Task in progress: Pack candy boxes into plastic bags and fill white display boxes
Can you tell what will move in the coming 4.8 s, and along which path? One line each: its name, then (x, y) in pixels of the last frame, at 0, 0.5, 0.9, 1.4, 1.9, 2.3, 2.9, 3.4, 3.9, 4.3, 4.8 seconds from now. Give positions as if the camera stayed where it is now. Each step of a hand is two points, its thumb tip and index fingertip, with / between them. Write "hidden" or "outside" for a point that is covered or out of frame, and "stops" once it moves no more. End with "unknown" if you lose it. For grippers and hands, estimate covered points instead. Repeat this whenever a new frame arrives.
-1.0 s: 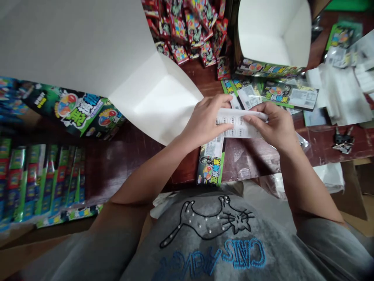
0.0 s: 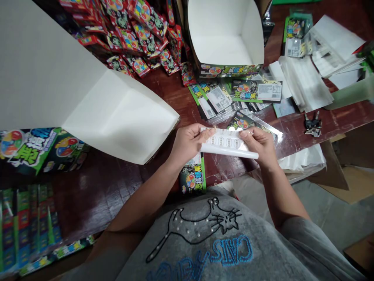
white sticker sheet: (228, 143) (227, 145) (225, 148) (221, 145) (220, 144) (219, 150) (216, 157) (216, 157) (217, 158) (223, 149) (215, 154)
left hand: (218, 131)/(211, 137) (218, 135)/(213, 137) (217, 139)/(210, 140) (214, 138)/(206, 139) (209, 134)/(207, 135) (205, 137)/(204, 136) (205, 144)/(204, 141) (206, 142)/(205, 141) (209, 143)/(207, 141) (217, 134)/(215, 134) (185, 153)/(191, 154)
right hand: (240, 132)/(243, 143) (251, 134)/(251, 134) (243, 149)/(237, 141) (240, 148)/(238, 147) (239, 148)/(239, 140) (239, 146)/(237, 143) (238, 156)/(231, 148) (244, 148)/(240, 135) (237, 157)/(231, 139) (248, 151)/(242, 128) (225, 151)/(213, 117)

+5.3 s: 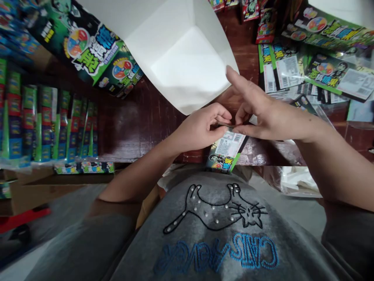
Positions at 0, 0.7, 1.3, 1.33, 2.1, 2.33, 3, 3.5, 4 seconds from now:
bagged green and black candy pack: (226, 150) (204, 114) (213, 141) (213, 142) (209, 150) (211, 149) (217, 152) (217, 150) (212, 77)
open white display box: (184, 61) (184, 61) (184, 61) (184, 61) (184, 61) (184, 61) (184, 61) (184, 61) (177, 42)
left hand: (226, 130)/(229, 122) (187, 107)/(181, 78) (215, 141)/(203, 110) (215, 142)/(206, 113) (208, 131)/(207, 130) (210, 128)/(209, 129) (221, 139)/(218, 135) (219, 140)/(225, 146) (222, 73)/(221, 44)

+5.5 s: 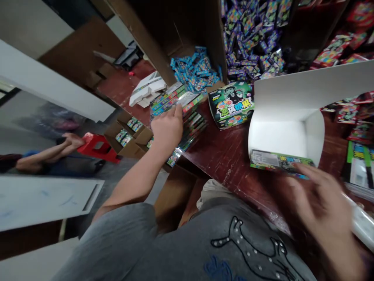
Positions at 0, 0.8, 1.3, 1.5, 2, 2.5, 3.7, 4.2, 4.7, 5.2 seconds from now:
white sticker sheet: (361, 222) (361, 222) (361, 222) (361, 222) (352, 214) (352, 215) (366, 223) stops
bagged green and black candy pack: (188, 103) (287, 214) (297, 220) (303, 225) (301, 233) (299, 230) (305, 185) (277, 202) (273, 202) (278, 209)
left hand: (180, 117)/(183, 108) (293, 204)/(298, 187) (318, 197)/(309, 196) (328, 203)/(318, 202) (337, 219)/(332, 215) (335, 215)/(330, 212) (296, 171)/(287, 151) (266, 200)/(264, 181) (268, 197)/(273, 176) (287, 196)/(288, 187)
right hand: (287, 194)/(301, 173) (320, 213)/(321, 202) (336, 211)/(334, 212) (345, 215)/(341, 217) (363, 210)/(360, 200) (359, 208)/(358, 205) (357, 245)/outside (306, 201)/(359, 191) (292, 199)/(324, 173) (302, 203)/(345, 183)

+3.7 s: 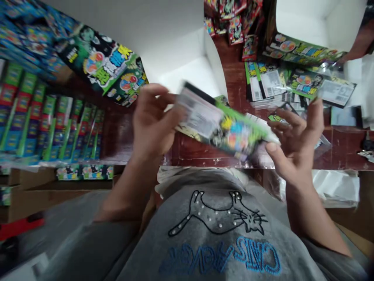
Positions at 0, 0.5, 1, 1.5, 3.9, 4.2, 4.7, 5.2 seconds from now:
bagged green and black candy pack: (222, 125) (210, 153) (209, 155) (213, 159) (198, 104) stops
bagged green and black candy pack: hidden hidden hidden hidden outside (96, 115) (214, 151) (222, 156)
left hand: (195, 117)/(178, 98) (197, 159)/(187, 143) (199, 154)/(194, 132) (207, 146)/(206, 136) (10, 128)/outside (96, 169)/(91, 147) (205, 140)/(200, 117) (218, 139)/(217, 131)
right hand: (254, 154)/(305, 101) (220, 141)/(245, 109) (215, 145)/(225, 106) (219, 145)/(240, 107) (185, 129)/(168, 97) (111, 132)/(123, 90) (217, 149)/(233, 108) (236, 142)/(236, 125)

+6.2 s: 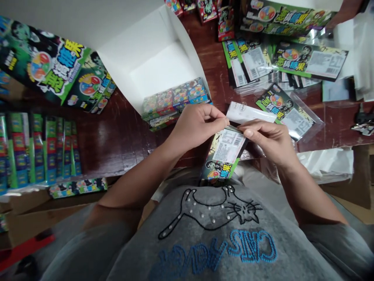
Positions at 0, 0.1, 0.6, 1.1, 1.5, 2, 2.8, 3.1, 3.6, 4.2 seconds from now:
white sticker sheet: (251, 114) (251, 114) (251, 114) (249, 119) (246, 109) (257, 114) (249, 107) stops
bagged green and black candy pack: (224, 155) (225, 154) (230, 154) (228, 149) (233, 146) (231, 144) (230, 150) (219, 156) (165, 139) (188, 140)
left hand: (227, 122)/(226, 126) (230, 122)/(228, 127) (236, 129)/(234, 128) (234, 122)/(236, 117) (245, 114)/(245, 111) (239, 113)/(238, 119) (234, 134)/(236, 127) (225, 139)/(224, 132) (127, 146)/(106, 128) (181, 159)/(165, 130)
right hand: (241, 134)/(241, 134) (242, 134)/(242, 134) (246, 115)/(243, 111) (233, 107)/(235, 108) (244, 105)/(248, 108) (268, 98)/(272, 93) (250, 132)/(261, 93) (231, 140)/(252, 87) unknown

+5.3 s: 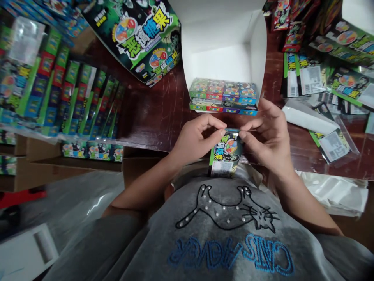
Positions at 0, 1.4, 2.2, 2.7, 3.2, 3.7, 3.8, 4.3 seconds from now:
white sticker sheet: (309, 117) (309, 117) (309, 117) (316, 106) (357, 118) (308, 143) (278, 136) (267, 145)
bagged green and black candy pack: (227, 152) (228, 146) (252, 130) (251, 73) (246, 71) (229, 65) stops
left hand: (225, 130)/(223, 131) (232, 132)/(232, 130) (248, 120)/(250, 98) (252, 79)/(263, 73) (253, 72)/(256, 56) (300, 137)/(315, 123) (276, 132)/(280, 121) (267, 130)/(259, 132)
right hand: (241, 136)/(261, 99) (239, 137)/(243, 138) (275, 127)/(276, 96) (326, 108)/(318, 106) outside/(326, 105) (304, 121)/(280, 139) (319, 128)/(299, 123) (287, 137)/(284, 141)

